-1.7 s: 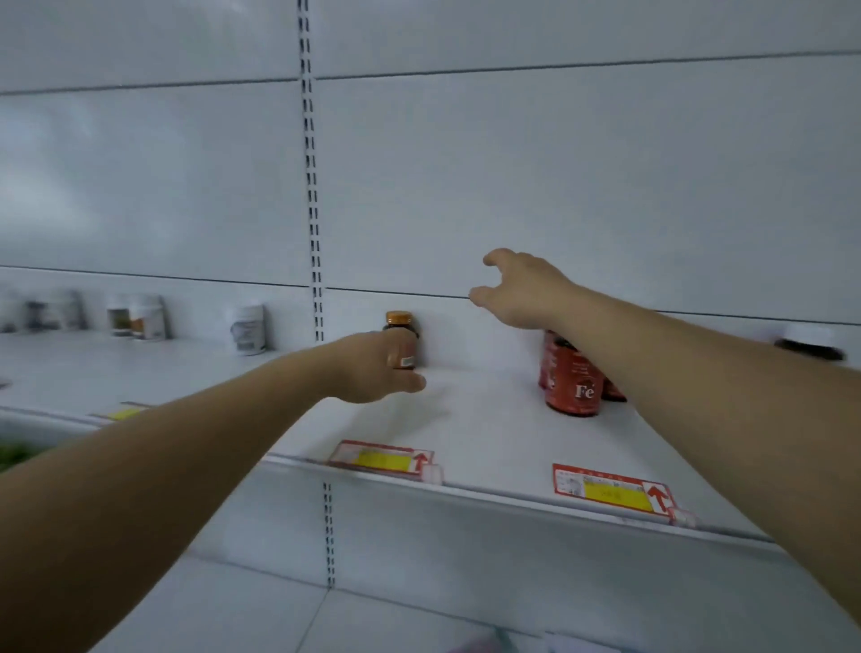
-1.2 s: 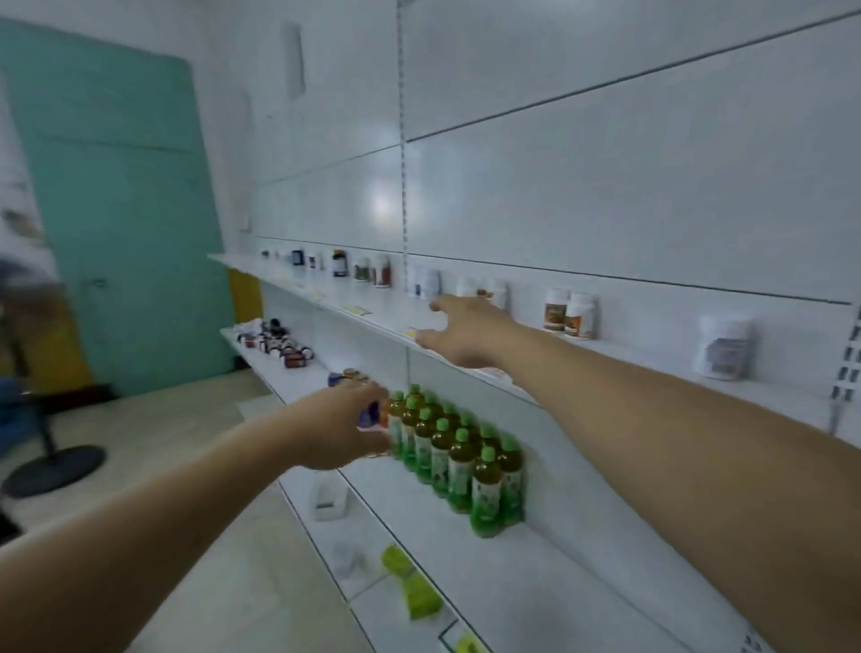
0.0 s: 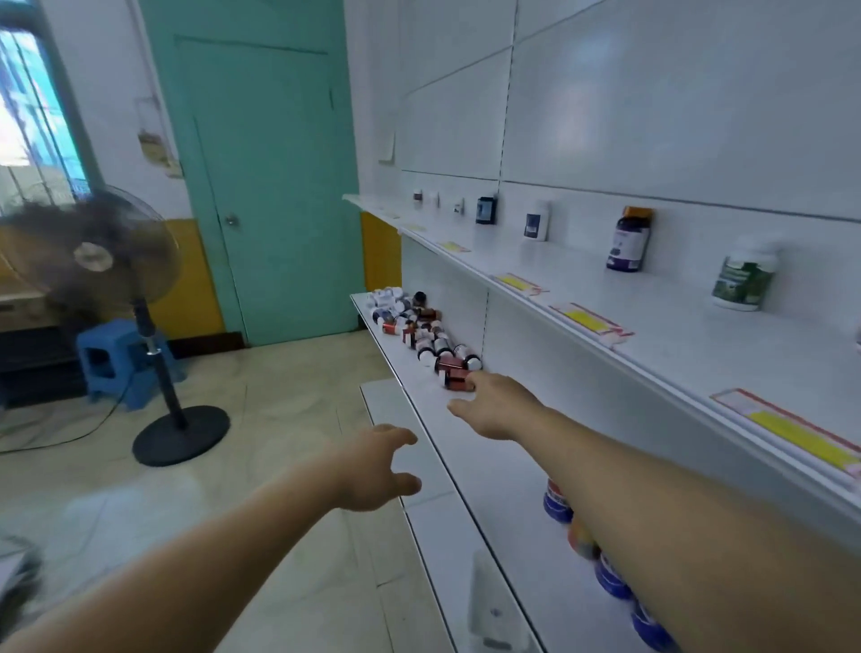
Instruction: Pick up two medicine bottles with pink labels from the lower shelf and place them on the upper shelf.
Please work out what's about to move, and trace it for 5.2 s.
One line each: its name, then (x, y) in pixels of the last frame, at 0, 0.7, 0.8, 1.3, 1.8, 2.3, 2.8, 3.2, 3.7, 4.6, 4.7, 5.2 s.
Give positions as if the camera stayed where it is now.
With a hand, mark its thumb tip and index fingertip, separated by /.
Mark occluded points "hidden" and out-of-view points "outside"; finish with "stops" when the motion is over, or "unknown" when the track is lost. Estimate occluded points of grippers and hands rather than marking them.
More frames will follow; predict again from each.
dark bottle with pink label: (425, 353) (425, 353) (425, 353) (425, 353) (425, 353) (419, 352) (394, 301) (370, 280) (373, 288) (625, 508) outside hidden
dark bottle with pink label: (444, 350) (444, 350) (444, 350) (444, 350) (444, 350) (442, 346) (412, 311) (380, 292) (358, 302) (443, 570) outside hidden
left hand: (424, 476)/(418, 427) (384, 352)/(392, 340) (384, 344)/(394, 333) (375, 321)/(387, 317) (411, 333)/(426, 328) (412, 348)/(431, 338) (388, 300)/(401, 296) (363, 276)/(372, 278) (354, 282)/(381, 279) (547, 466)/(664, 443) (633, 567)/(825, 587) unknown
right hand: (448, 400)/(467, 373) (419, 330)/(432, 332) (420, 322)/(435, 321) (411, 315)/(424, 320) (434, 340)/(444, 341) (431, 346)/(449, 346) (410, 304)/(424, 302) (387, 271)/(388, 280) (361, 282)/(381, 291) (450, 558)/(638, 631) unknown

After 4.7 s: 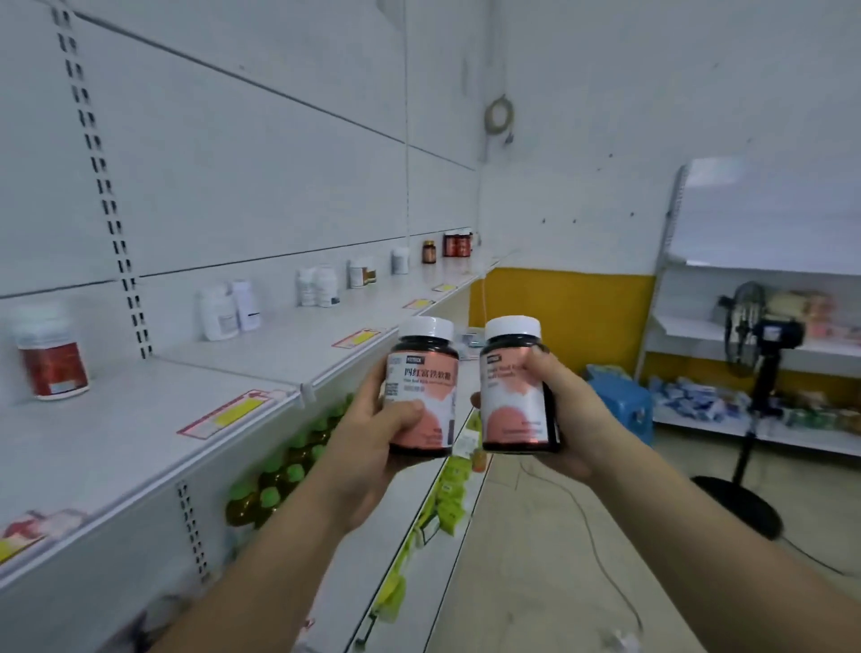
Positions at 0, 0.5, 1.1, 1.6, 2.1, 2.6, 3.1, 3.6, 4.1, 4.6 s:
dark bottle with pink label: (421, 386) (551, 306) (552, 285) (552, 265) (531, 249) (502, 238) (500, 237) (489, 241) (480, 240) (478, 240)
dark bottle with pink label: (517, 385) (616, 308) (590, 284) (581, 263) (555, 246) (517, 234) (502, 235) (488, 239) (472, 239) (471, 238)
left hand: (419, 410)/(418, 357) (554, 319)/(552, 294) (558, 289)/(552, 278) (559, 268)/(553, 261) (535, 253)/(532, 245) (509, 240)/(499, 232) (504, 239)/(495, 230) (494, 245)/(483, 237) (484, 243)/(474, 238) (482, 245)/(471, 237)
right hand: (510, 352)/(484, 351) (612, 291)/(599, 290) (589, 275)/(580, 275) (577, 255)/(575, 258) (550, 241)/(550, 238) (517, 229)/(511, 228) (500, 230)/(496, 226) (490, 236)/(485, 230) (477, 239)/(470, 232) (477, 240)/(469, 232)

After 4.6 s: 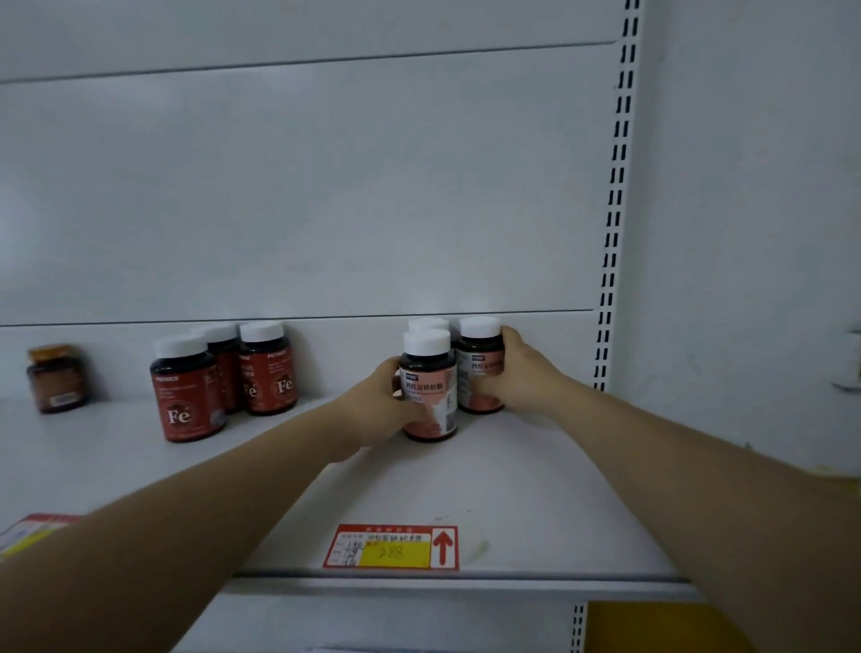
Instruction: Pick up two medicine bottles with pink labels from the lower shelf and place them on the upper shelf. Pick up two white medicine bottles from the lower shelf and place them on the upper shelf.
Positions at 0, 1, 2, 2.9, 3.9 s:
left hand: (429, 415)/(417, 361) outside outside outside outside
right hand: (465, 381)/(483, 334) outside outside outside outside

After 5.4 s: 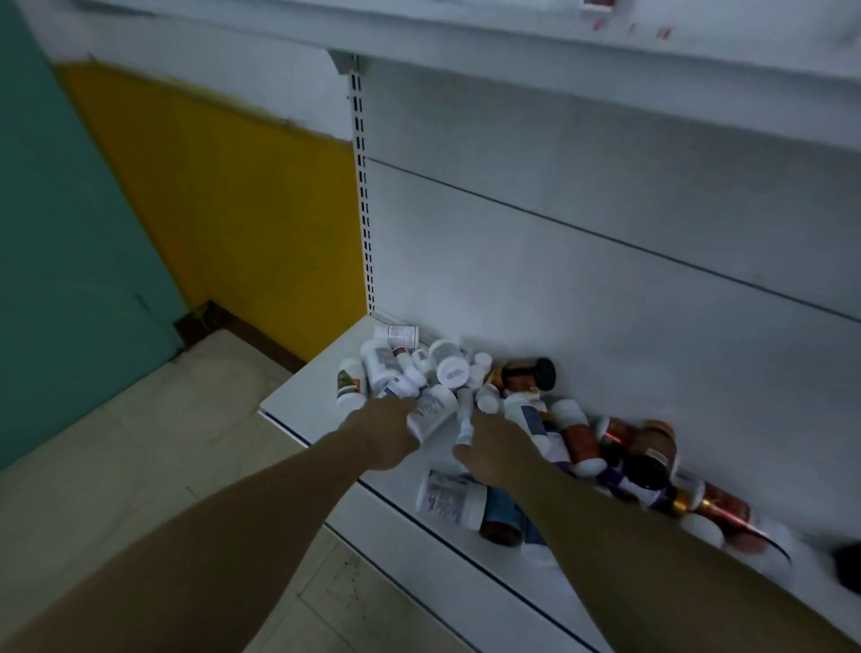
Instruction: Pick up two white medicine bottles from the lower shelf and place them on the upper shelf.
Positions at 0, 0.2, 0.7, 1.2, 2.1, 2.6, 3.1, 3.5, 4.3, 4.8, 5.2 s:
wide white bottle with grey print: (430, 412) (434, 408) (444, 394) (446, 511) hidden hidden hidden hidden hidden hidden hidden
slim white bottle with blue stripe: (465, 419) (465, 418) (494, 416) (580, 529) hidden hidden hidden hidden hidden hidden hidden
left hand: (423, 434)/(417, 400) (432, 437)/(419, 395) (432, 399)/(428, 400) (441, 517)/(484, 462) unknown
right hand: (452, 446)/(474, 425) (450, 448)/(473, 420) (507, 406)/(501, 411) (589, 503)/(534, 477) unknown

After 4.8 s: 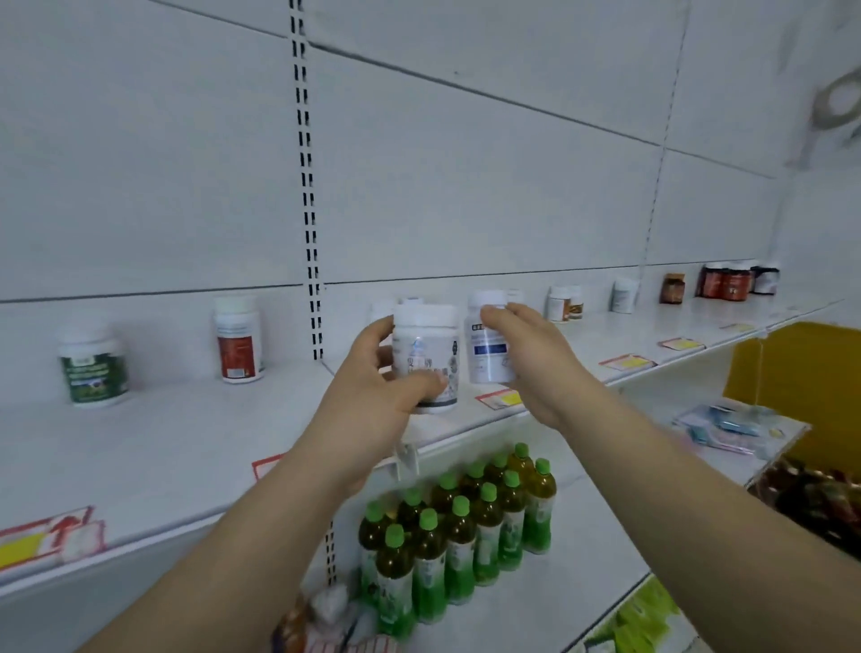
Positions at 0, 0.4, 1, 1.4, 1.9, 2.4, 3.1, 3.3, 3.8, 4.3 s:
wide white bottle with grey print: (425, 357) (452, 365) (443, 359) (442, 356) (582, 298) (683, 300) (671, 299) (666, 296) (652, 292) (657, 291)
slim white bottle with blue stripe: (490, 338) (479, 328) (420, 319) (418, 313) (462, 321) hidden hidden hidden hidden hidden
left hand: (440, 377)/(413, 316) (453, 385)/(422, 335) (450, 380)/(406, 328) (450, 369)/(421, 335) (584, 315)/(558, 292) (689, 313)/(659, 297) (667, 306)/(647, 278) (660, 303)/(640, 276) (642, 299)/(626, 275) (659, 306)/(631, 289)
right hand: (476, 305)/(478, 303) (454, 312)/(451, 307) (407, 335)/(408, 323) (414, 315)/(417, 313) (600, 296)/(583, 302) (694, 319)/(680, 307) (668, 311)/(647, 308) (666, 315)/(644, 309) (668, 315)/(645, 309) (666, 301)/(649, 292)

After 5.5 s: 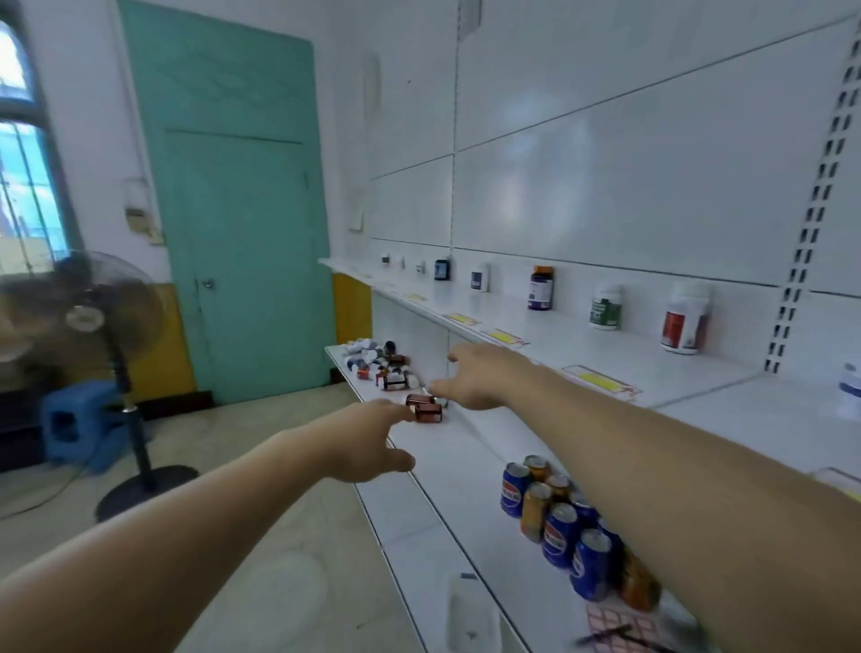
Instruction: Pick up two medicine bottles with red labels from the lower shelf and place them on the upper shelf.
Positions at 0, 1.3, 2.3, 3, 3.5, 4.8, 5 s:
white bottle with red label: hidden (347, 332) (363, 357) (364, 351) (347, 326) (316, 305) (325, 319)
white bottle with red label: hidden (359, 338) (377, 366) (383, 365) (363, 335) (301, 317) (304, 332)
left hand: (418, 458)/(420, 409) (344, 352)/(345, 351) (359, 369)/(370, 362) (367, 361)/(367, 362) (351, 336)/(358, 333) (319, 305)/(329, 315) (331, 315)/(342, 330)
right hand: (427, 382)/(451, 353) (356, 344)/(367, 348) (370, 368)/(386, 368) (380, 367)/(388, 366) (357, 340)/(366, 341) (309, 312)/(328, 325) (310, 325)/(334, 342)

